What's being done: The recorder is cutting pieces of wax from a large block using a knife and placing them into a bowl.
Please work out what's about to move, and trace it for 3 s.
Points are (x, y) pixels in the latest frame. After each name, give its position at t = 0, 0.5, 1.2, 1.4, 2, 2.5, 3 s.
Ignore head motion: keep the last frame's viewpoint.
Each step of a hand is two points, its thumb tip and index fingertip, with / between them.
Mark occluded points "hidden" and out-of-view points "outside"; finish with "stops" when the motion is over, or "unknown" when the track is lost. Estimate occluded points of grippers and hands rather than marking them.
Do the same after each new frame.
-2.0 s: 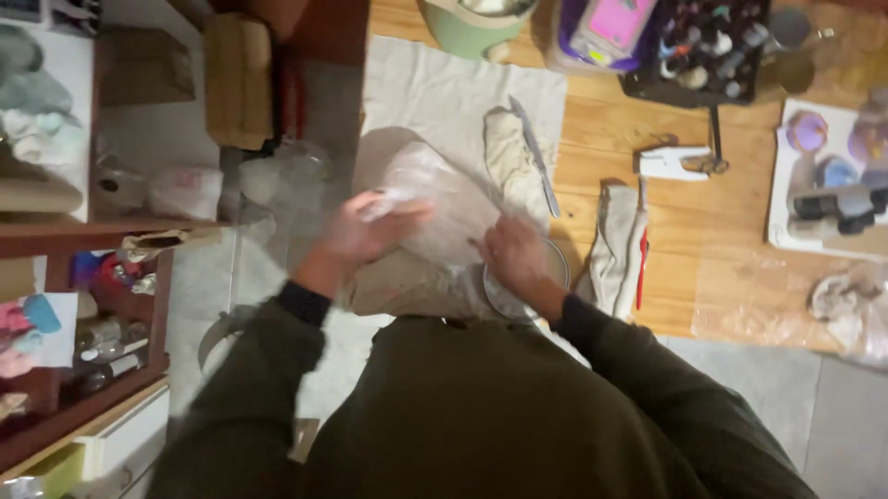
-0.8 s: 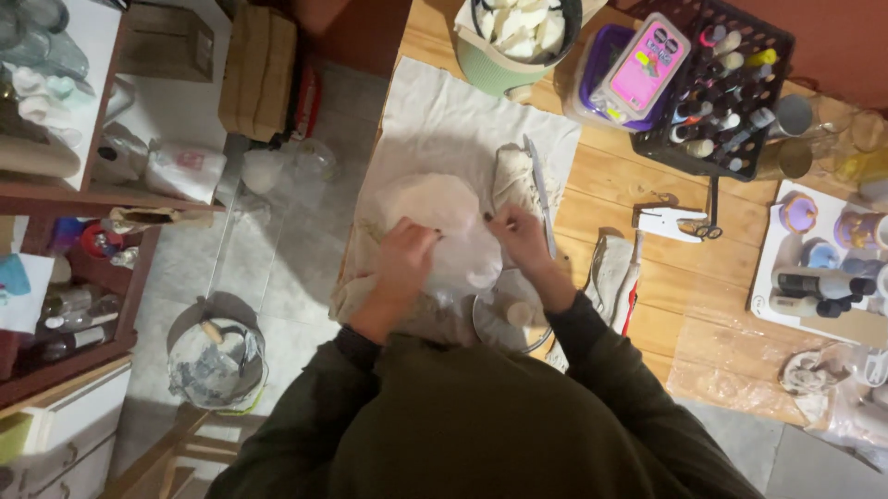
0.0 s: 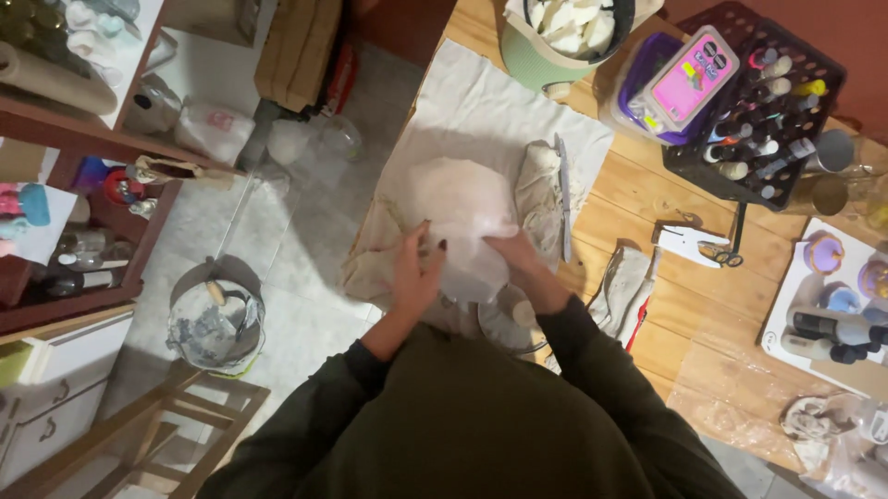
wax block in plastic bag: (461, 222) (431, 208) (377, 205) (387, 235) (369, 256) (371, 257) (341, 201)
glass lid with cream knob: (516, 316) (516, 316) (603, 165) outside (600, 10) outside outside
left hand: (442, 249)/(420, 223) (417, 228)/(421, 208) (363, 222)/(358, 199) (369, 254)/(361, 231) (349, 275)/(343, 255) (353, 275)/(358, 256) (326, 231)/(332, 216)
right hand: (478, 239)/(476, 223) (478, 259)/(487, 239) (596, 195)/(628, 161) (615, 1)/outside (590, 23)/outside (426, 254)/(417, 209) (370, 228)/(375, 190)

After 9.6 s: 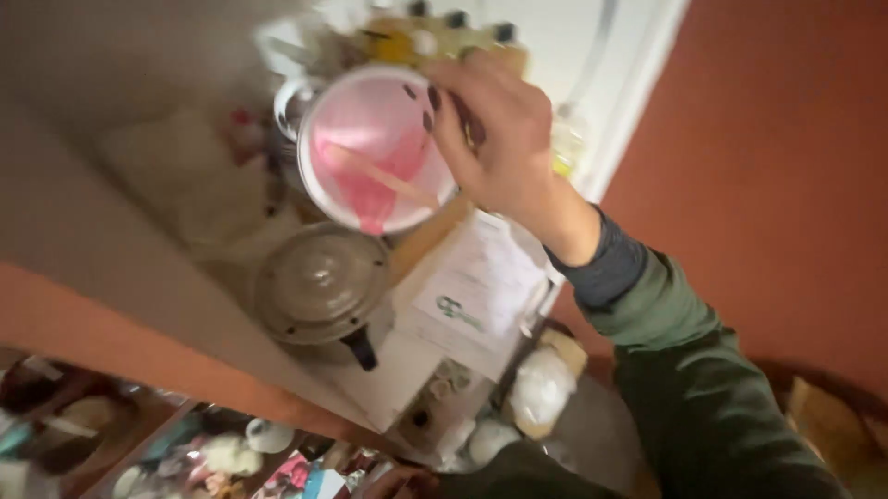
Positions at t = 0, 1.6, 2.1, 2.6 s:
black probe thermometer: (273, 130) (273, 130) (333, 154) (242, 215)
right hand: (446, 88)/(432, 66) (430, 157)/(419, 144) (348, 160)/(335, 149) (361, 145)/(342, 135)

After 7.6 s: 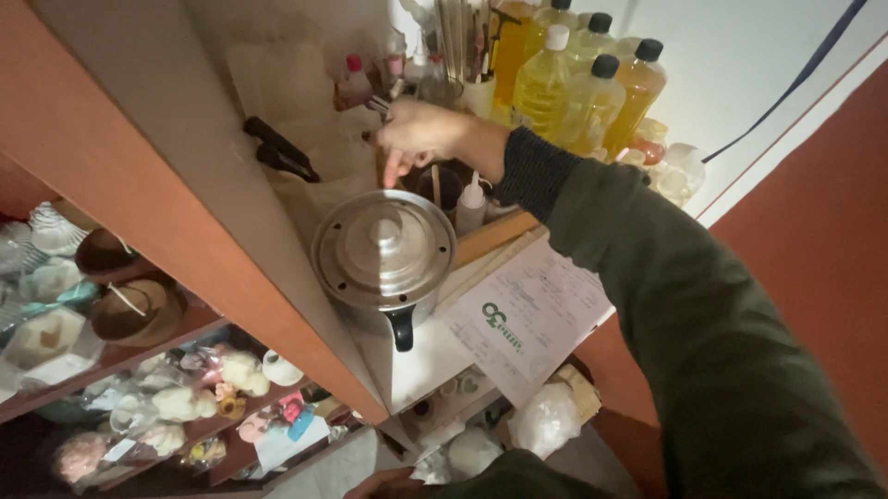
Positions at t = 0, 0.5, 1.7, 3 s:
metal pot lid with holes: (384, 247) (384, 247) (389, 216) (337, 249)
left hand: (386, 479)/(407, 471) (380, 487)/(408, 461) (362, 486)/(399, 461) (379, 420)/(363, 374)
right hand: (384, 145)/(385, 155) (381, 214)/(389, 191) (395, 211)/(398, 183) (518, 385)/(488, 350)

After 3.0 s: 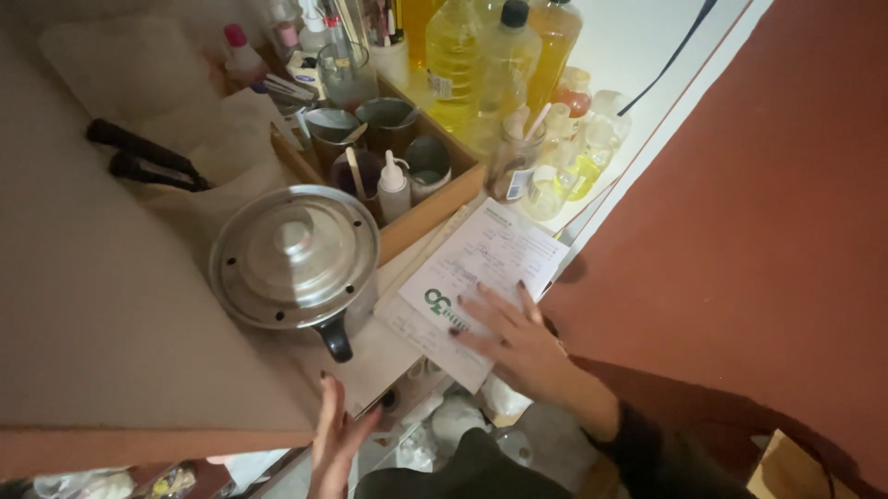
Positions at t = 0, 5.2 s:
right hand: (494, 362)/(459, 334) (484, 394)/(481, 393)

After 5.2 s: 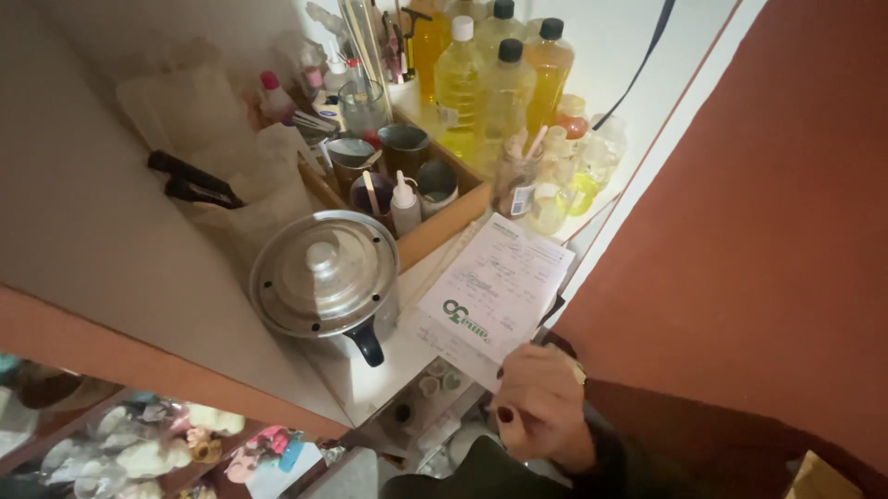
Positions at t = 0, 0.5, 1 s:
right hand: (498, 402)/(494, 401) (505, 428)/(510, 446) (516, 491)/outside

